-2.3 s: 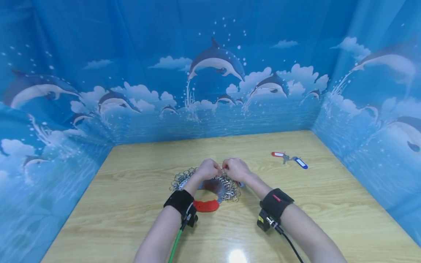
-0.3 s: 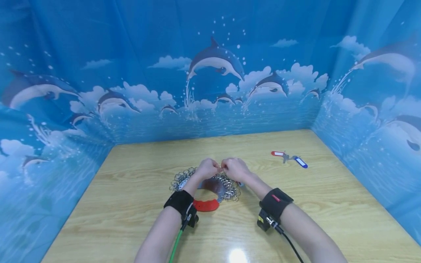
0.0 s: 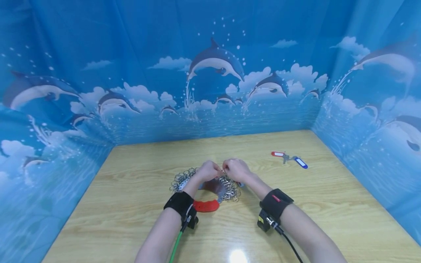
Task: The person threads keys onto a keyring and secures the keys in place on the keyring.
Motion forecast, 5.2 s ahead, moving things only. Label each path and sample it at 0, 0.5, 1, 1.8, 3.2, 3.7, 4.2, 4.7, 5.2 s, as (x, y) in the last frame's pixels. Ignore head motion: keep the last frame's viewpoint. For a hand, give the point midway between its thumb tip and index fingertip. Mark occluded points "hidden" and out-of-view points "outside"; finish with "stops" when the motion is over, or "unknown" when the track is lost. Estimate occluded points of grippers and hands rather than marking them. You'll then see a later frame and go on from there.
left hand: (219, 176) (220, 174) (219, 174) (219, 174) (219, 175) (216, 174) (218, 171) (215, 169) (209, 166)

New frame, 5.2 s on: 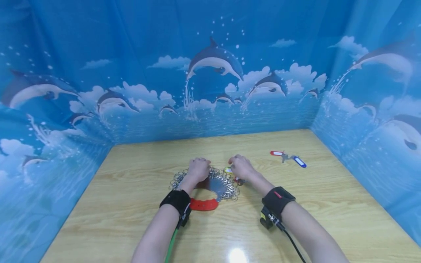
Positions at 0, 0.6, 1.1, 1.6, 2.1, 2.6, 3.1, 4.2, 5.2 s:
key with red tag: (278, 154) (278, 154) (278, 154) (278, 154) (278, 154) (278, 154) (276, 154) (278, 164) (248, 159)
right hand: (230, 166) (232, 168) (235, 167) (237, 169) (250, 159) (277, 149) (282, 159) (280, 160) (248, 153)

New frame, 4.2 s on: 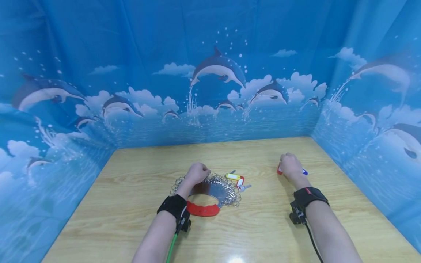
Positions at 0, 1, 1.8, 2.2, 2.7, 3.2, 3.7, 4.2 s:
key with red tag: (280, 169) (250, 164) (231, 172) (230, 173) (225, 176) (224, 176) (219, 177) (215, 177)
right hand: (281, 166) (250, 158) (231, 167) (229, 168) (223, 172) (223, 170) (217, 174) (214, 173)

